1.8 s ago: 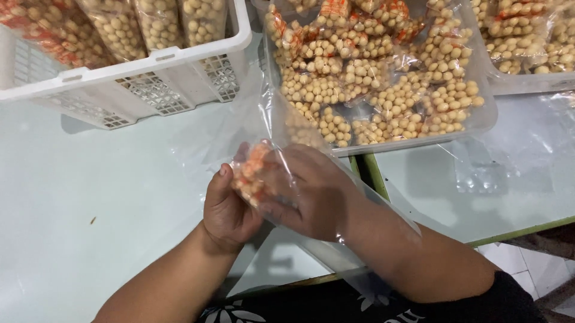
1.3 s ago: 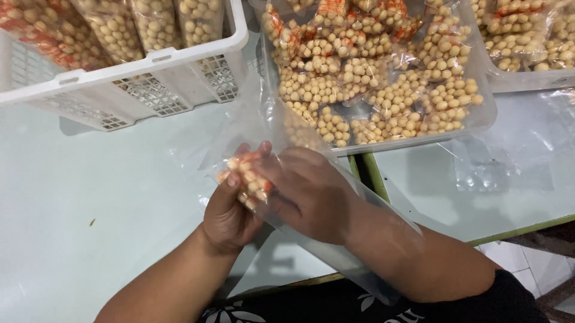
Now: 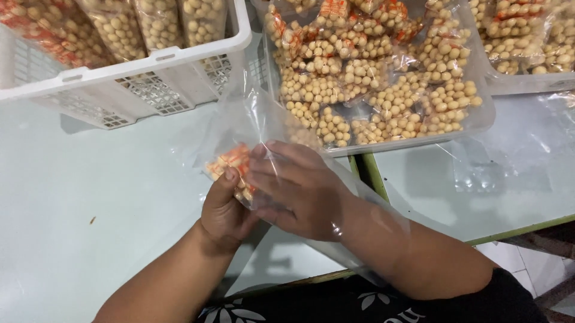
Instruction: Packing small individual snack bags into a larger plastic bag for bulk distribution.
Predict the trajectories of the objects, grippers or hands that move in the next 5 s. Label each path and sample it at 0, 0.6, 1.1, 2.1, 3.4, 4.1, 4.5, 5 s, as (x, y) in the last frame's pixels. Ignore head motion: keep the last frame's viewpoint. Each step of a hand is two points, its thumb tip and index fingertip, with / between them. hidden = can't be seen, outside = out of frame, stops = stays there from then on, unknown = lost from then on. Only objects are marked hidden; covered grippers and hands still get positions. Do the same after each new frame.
large clear plastic bag: (295, 179) (300, 182) (303, 185) (284, 177) (231, 143) (235, 147) (225, 152) (230, 158)
small orange-printed snack packet: (232, 170) (243, 175) (237, 175) (228, 172) (165, 152) (170, 151) (161, 150) (163, 151)
left hand: (236, 170)/(266, 150) (238, 186)/(260, 160) (241, 177)/(254, 151) (224, 169)/(245, 168) (130, 147)/(170, 132) (139, 150)/(174, 136) (125, 151)/(162, 135) (129, 152)/(157, 138)
right hand: (254, 212)/(250, 178) (266, 188)/(256, 170) (258, 207)/(249, 179) (253, 207)/(232, 194) (347, 144)/(329, 104) (342, 150)/(334, 94) (429, 57)/(420, 53) (353, 118)/(351, 113)

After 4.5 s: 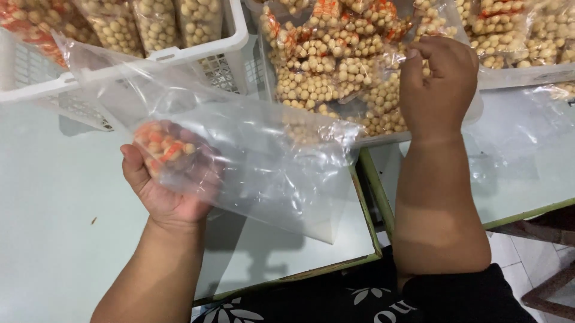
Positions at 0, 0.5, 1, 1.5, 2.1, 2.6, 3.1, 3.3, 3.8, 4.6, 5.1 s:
large clear plastic bag: (225, 148) (229, 154) (230, 148) (225, 149) (219, 146) (203, 143) (203, 165) (212, 175) (212, 175) (210, 161) (196, 132)
small orange-printed snack packet: (163, 147) (165, 147) (170, 145) (165, 144) (160, 143) (145, 142) (143, 147) (144, 150) (144, 151) (148, 146) (134, 136)
small snack packet of pale balls: (331, 121) (331, 121) (343, 95) (360, 63) (423, 35) hidden hidden hidden hidden (398, 66) (398, 66)
small orange-printed snack packet: (319, 88) (319, 88) (319, 88) (319, 88) (319, 88) (319, 88) (319, 88) (319, 88) (313, 76) (331, 59) (357, 131)
left hand: (129, 148)/(164, 132) (132, 148)/(159, 135) (139, 144)/(165, 133) (133, 147)/(157, 132) (128, 148)/(161, 130) (109, 149)/(145, 125) (108, 153)/(146, 133) (109, 152)/(149, 135) (109, 156)/(143, 147) (114, 149)/(148, 130) (108, 141)/(130, 148)
right hand: (418, 55)/(409, 51) (348, 115)/(346, 111) (365, 80)/(358, 85) (385, 62)/(384, 45) (481, 55)/(442, 34) (361, 77)/(357, 77) (328, 81)/(327, 75) (322, 68)/(316, 64) (319, 92)/(323, 74) (310, 77)/(328, 50) (342, 164)/(333, 131)

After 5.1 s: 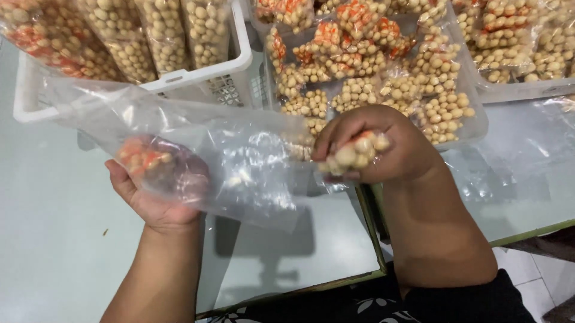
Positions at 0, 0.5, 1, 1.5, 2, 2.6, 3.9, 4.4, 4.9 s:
large clear plastic bag: (202, 151) (228, 148) (258, 169) (277, 184) (286, 185) (287, 178) (306, 196) (309, 197) (298, 197)
small orange-printed snack packet: (144, 156) (178, 160) (203, 170) (215, 176) (220, 177) (221, 182) (241, 199) (243, 203) (236, 201)
small orange-printed snack packet: (354, 153) (308, 158) (250, 164) (237, 184) (238, 186) (237, 175) (247, 198) (251, 203) (241, 199)
left hand: (120, 161)/(140, 167) (143, 160)/(171, 145) (188, 170)/(223, 153) (210, 188)/(224, 161) (221, 198)/(255, 167) (216, 198)/(248, 159) (247, 219)/(266, 184) (244, 218)/(248, 193) (248, 220)/(258, 195)
right hand: (340, 185)/(332, 153) (301, 178)/(295, 169) (263, 187)/(255, 157) (259, 200)/(244, 186) (246, 207)/(245, 184) (245, 197)/(233, 158) (242, 190)/(235, 204) (263, 216)/(232, 179) (242, 189)/(235, 203)

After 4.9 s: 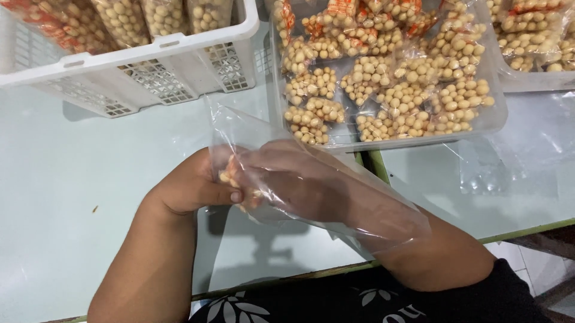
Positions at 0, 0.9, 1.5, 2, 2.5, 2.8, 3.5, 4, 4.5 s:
large clear plastic bag: (307, 184) (309, 186) (309, 185) (307, 184) (305, 178) (310, 176) (308, 187) (315, 188) (329, 184)
small orange-printed snack packet: (239, 184) (235, 180) (235, 179) (236, 178) (239, 173) (242, 170) (247, 176) (249, 168) (245, 165)
small orange-printed snack packet: (244, 182) (240, 176) (238, 176) (239, 174) (242, 171) (246, 167) (248, 174) (256, 165) (252, 162)
left hand: (251, 204)/(263, 179) (247, 204)/(256, 183) (245, 202)/(262, 156) (243, 196)/(251, 181) (246, 179)/(250, 176) (240, 186)/(259, 160) (252, 176)/(263, 155) (255, 168)/(259, 144) (248, 160)/(252, 143)
right hand: (250, 173)/(239, 186) (248, 187)/(230, 177) (259, 189)/(230, 174) (256, 197)/(229, 166) (269, 185)/(244, 159) (273, 198)/(237, 153) (265, 201)/(236, 168) (301, 219)/(280, 190) (508, 197)/(495, 207)

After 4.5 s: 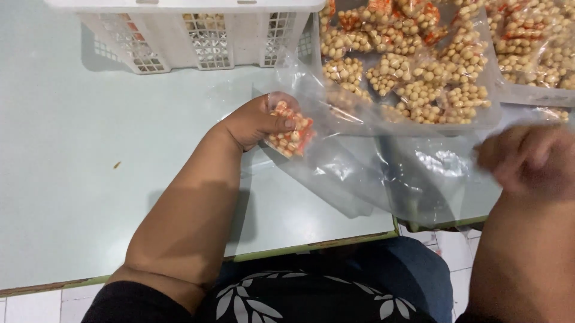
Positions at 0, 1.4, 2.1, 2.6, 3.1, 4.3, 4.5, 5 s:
large clear plastic bag: (368, 153) (373, 145) (371, 138) (364, 120) (363, 121) (358, 184) stops
small orange-printed snack packet: (287, 132) (290, 129) (289, 128) (285, 122) (285, 121) (291, 154) (297, 155) (293, 160)
small orange-printed snack packet: (295, 129) (297, 126) (295, 125) (292, 119) (293, 118) (299, 152) (304, 154) (299, 157)
small orange-printed snack packet: hidden (455, 37) (477, 98) (529, 138) (444, 173) (304, 138) (304, 134) (302, 135)
left hand: (295, 125)/(294, 112) (293, 122)/(294, 107) (293, 118)/(292, 108) (287, 110)/(287, 102) (287, 114)/(289, 100) (303, 160)/(309, 130) (301, 162)/(312, 128) (297, 177)/(311, 143)
right hand: (528, 158)/(517, 167) (450, 48)/(449, 31) (474, 110)/(482, 81) (526, 142)/(533, 125) (445, 195)/(447, 156) (323, 175)/(316, 143) (319, 177)/(314, 139) (317, 173)/(313, 134)

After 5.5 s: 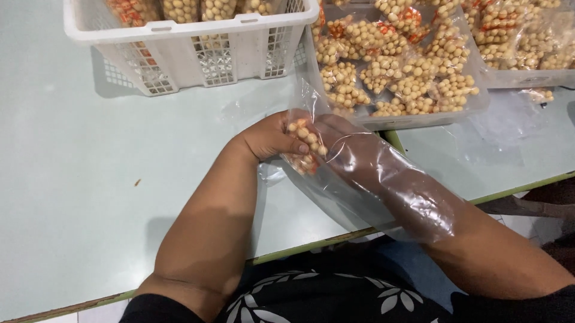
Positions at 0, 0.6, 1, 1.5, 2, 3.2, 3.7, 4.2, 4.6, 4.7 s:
large clear plastic bag: (368, 172) (368, 169) (370, 165) (373, 141) (373, 148) (353, 131) (350, 126) (357, 151) (356, 120) (353, 101)
small orange-printed snack packet: (304, 159) (304, 155) (304, 152) (298, 139) (299, 144) (289, 132) (287, 132) (293, 137) (291, 128) (288, 122)
small orange-printed snack packet: (309, 157) (310, 152) (310, 150) (304, 136) (306, 140) (296, 130) (295, 129) (300, 135) (297, 126) (294, 119)
small orange-printed snack packet: (307, 136) (308, 139) (308, 138) (303, 124) (304, 128) (292, 118) (292, 117) (297, 124) (293, 113) (291, 108)
small orange-printed snack packet: hidden hidden hidden hidden hidden (497, 119) (485, 144) (438, 180) (475, 157) (498, 179)
left hand: (312, 165)/(316, 138) (316, 139)/(320, 121) (310, 129)/(314, 119) (293, 111)/(301, 106) (295, 117)/(303, 112) (277, 103)/(289, 103) (272, 102)/(287, 101) (281, 116)/(295, 107) (274, 108)/(292, 99) (272, 101)/(288, 92)
right hand: (351, 173)/(347, 143) (313, 172)/(308, 125) (308, 169)/(305, 116) (441, 159)/(427, 156) (383, 60)/(389, 26) (534, 106)/(510, 100) (490, 162)/(499, 116) (456, 170)/(437, 156) (480, 165)/(469, 143) (504, 179)/(479, 159)

